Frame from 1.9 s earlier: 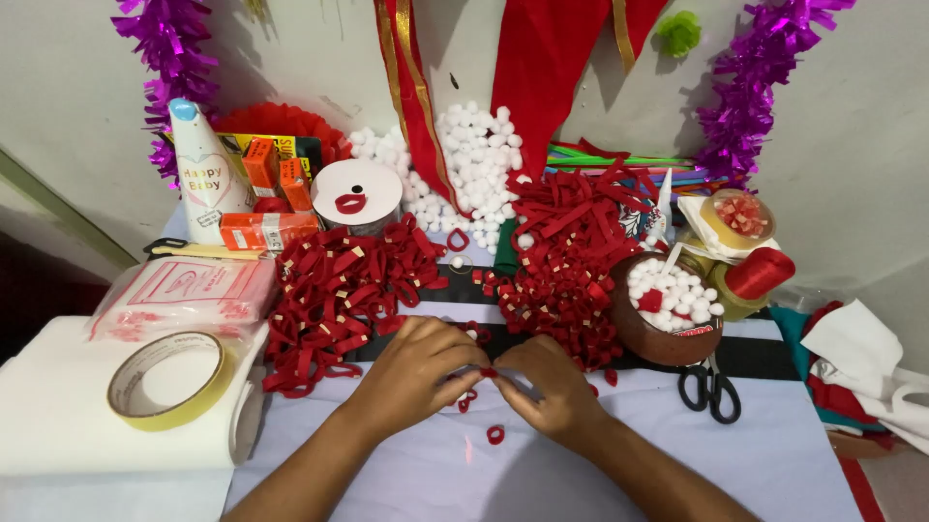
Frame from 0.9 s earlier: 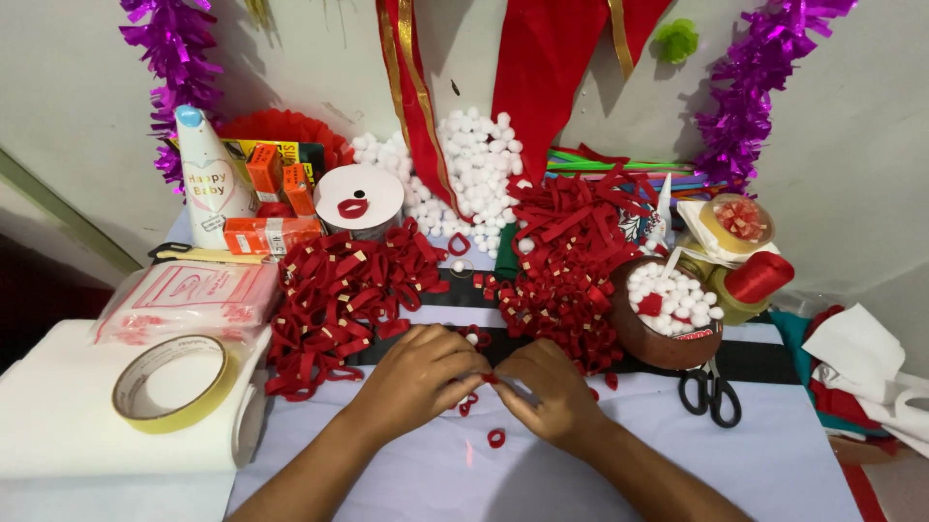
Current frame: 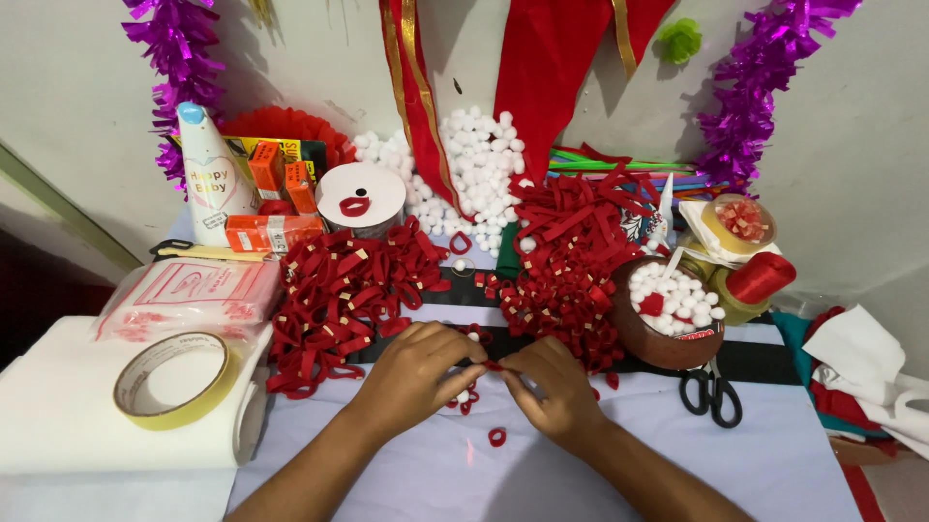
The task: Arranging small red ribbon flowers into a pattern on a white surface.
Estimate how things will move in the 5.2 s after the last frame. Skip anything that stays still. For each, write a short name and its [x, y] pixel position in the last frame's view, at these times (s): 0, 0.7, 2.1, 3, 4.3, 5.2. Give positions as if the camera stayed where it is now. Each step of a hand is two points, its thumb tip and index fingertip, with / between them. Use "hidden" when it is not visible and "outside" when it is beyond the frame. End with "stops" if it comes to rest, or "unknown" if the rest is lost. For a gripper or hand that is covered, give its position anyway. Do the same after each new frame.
small red ribbon loop: [496, 436] [496, 436] [496, 436] [501, 433] [496, 381] [496, 392]
left hand: [486, 370]/[480, 362] [487, 376]/[486, 364] [487, 383]/[487, 376] [515, 465]/[501, 459] [497, 381]/[496, 383] [503, 393]/[497, 401]
right hand: [503, 371]/[504, 364] [499, 375]/[504, 375] [493, 383]/[491, 376] [532, 341]/[530, 334] [520, 391]/[529, 393] [520, 399]/[514, 400]

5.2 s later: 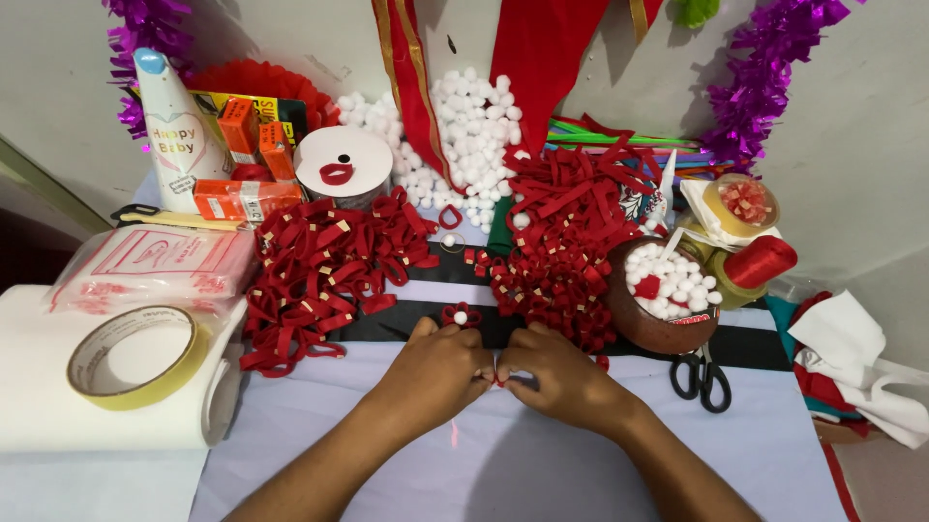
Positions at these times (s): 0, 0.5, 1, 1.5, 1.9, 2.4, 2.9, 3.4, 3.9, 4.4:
left hand: [490, 376]/[484, 384] [484, 380]/[486, 367] [491, 381]/[489, 373] [489, 362]/[486, 370] [486, 365]/[484, 373] [489, 378]/[483, 368] [483, 376]/[481, 369] [492, 365]/[501, 372] [490, 375]/[501, 368] [482, 334]/[492, 333]
right hand: [508, 383]/[502, 384] [518, 382]/[508, 375] [504, 387]/[504, 380] [506, 377]/[511, 377] [504, 380]/[513, 378] [503, 384]/[513, 377] [502, 391]/[514, 376] [556, 321]/[545, 322] [563, 310]/[550, 307] [518, 352]/[510, 352]

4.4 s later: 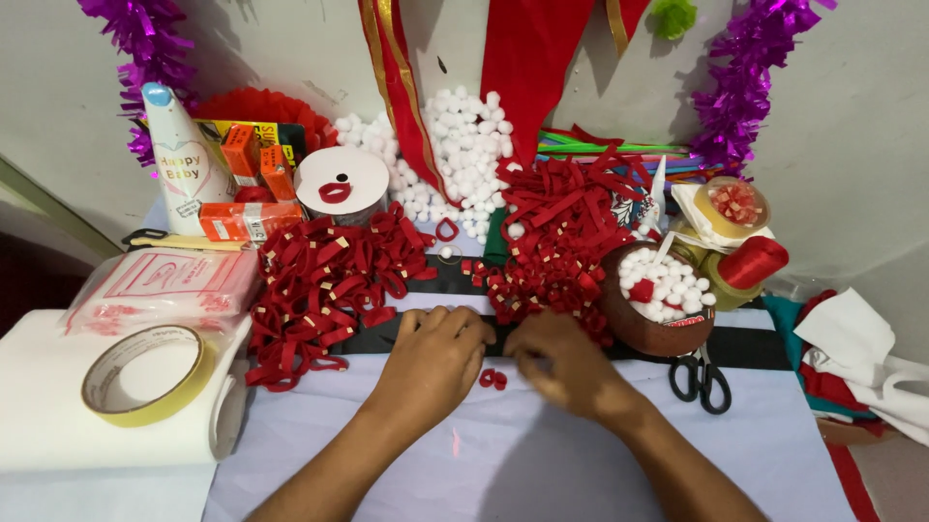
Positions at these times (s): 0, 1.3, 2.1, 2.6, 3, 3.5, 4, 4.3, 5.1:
small red ribbon loop: hidden hidden [526, 329] [522, 340] [516, 341] [505, 336] [499, 366] [501, 378] [499, 374]
left hand: [479, 341]/[487, 340] [484, 375]/[487, 382] [504, 345]/[501, 330] [508, 351]/[512, 347] [504, 350]/[509, 349] [506, 348]/[500, 338] [486, 384]/[483, 378] [482, 369]/[481, 372] [486, 372]/[485, 363]
right hand: [514, 358]/[506, 358] [558, 292]/[562, 297] [528, 332]/[528, 332] [522, 343]/[526, 354] [516, 340]/[517, 350] [515, 342]/[513, 341] [511, 374]/[506, 371] [506, 380]/[519, 386] [503, 379]/[507, 379]

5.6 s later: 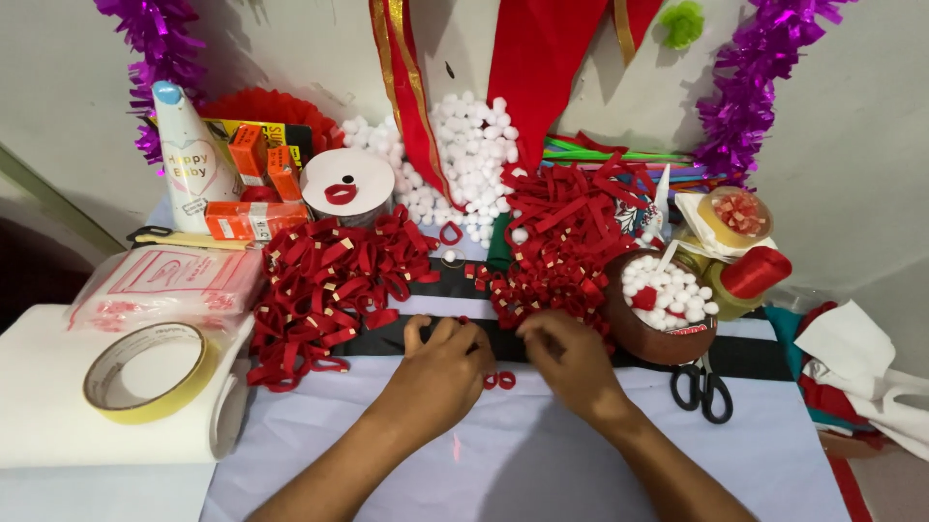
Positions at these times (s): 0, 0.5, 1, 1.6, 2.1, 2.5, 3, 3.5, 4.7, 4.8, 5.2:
small red ribbon loop: hidden hidden hidden hidden hidden hidden hidden [503, 338] [500, 370] [501, 369] [508, 365]
left hand: [465, 366]/[484, 370] [468, 333]/[488, 323] [471, 334]/[486, 325] [469, 340]/[490, 334] [472, 338]/[489, 331] [463, 346]/[488, 338] [459, 346]/[485, 336] [471, 344]/[486, 338] [485, 371]/[481, 368] [485, 370]/[482, 367] [474, 339]/[479, 323]
right hand: [530, 336]/[518, 332] [543, 316]/[532, 306] [523, 327]/[521, 305] [524, 321]/[529, 311] [510, 344]/[512, 343] [517, 340]/[510, 333] [527, 333]/[521, 323] [515, 345]/[513, 341] [514, 371]/[510, 373] [513, 372]/[511, 371] [569, 303]/[557, 296]

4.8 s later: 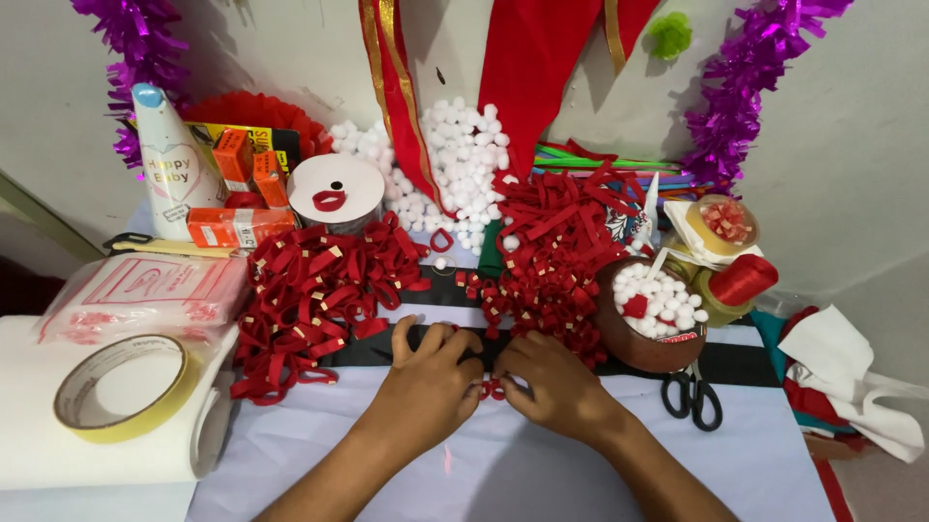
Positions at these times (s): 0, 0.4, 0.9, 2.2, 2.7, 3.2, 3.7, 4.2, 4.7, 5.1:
left hand: [477, 381]/[474, 378] [466, 350]/[471, 334] [458, 340]/[471, 327] [464, 346]/[476, 338] [512, 373]/[502, 341] [496, 357]/[504, 330] [478, 342]/[489, 323] [477, 346]/[491, 335] [487, 362]/[493, 345] [491, 361]/[492, 354]
right hand: [505, 382]/[503, 381] [561, 313]/[549, 305] [531, 345]/[481, 327] [528, 326]/[525, 321] [501, 362]/[505, 360] [508, 358]/[506, 349] [521, 351]/[528, 351] [517, 349]/[513, 344] [504, 361]/[501, 356] [502, 365]/[501, 355]

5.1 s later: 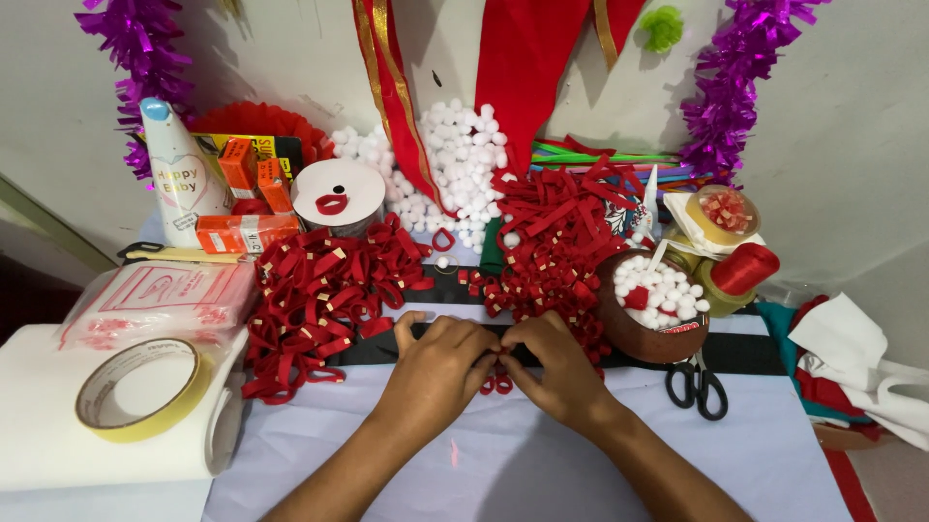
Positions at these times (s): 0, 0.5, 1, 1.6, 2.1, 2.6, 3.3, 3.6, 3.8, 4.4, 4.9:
small red ribbon loop: [499, 348] [494, 350] [482, 347] [481, 350] [478, 348] [488, 333] [494, 347] [493, 345] [492, 344] [486, 343] hidden
left hand: [493, 355]/[493, 348] [490, 348]/[492, 344] [472, 340]/[470, 345] [459, 348]/[463, 341] [462, 340]/[467, 333] [467, 337]/[475, 330] [496, 354]/[488, 342] [491, 351]/[487, 340] [493, 356]/[490, 332] [489, 362]/[480, 329] [450, 339]/[466, 330]
right hand: [504, 359]/[502, 349] [501, 357]/[506, 354] [514, 343]/[508, 338] [504, 356]/[495, 349] [480, 349]/[487, 342] [494, 340]/[499, 334] [503, 346]/[505, 347] [511, 346]/[503, 342] [506, 351]/[502, 350] [498, 353]/[495, 348] [489, 367]/[484, 368]

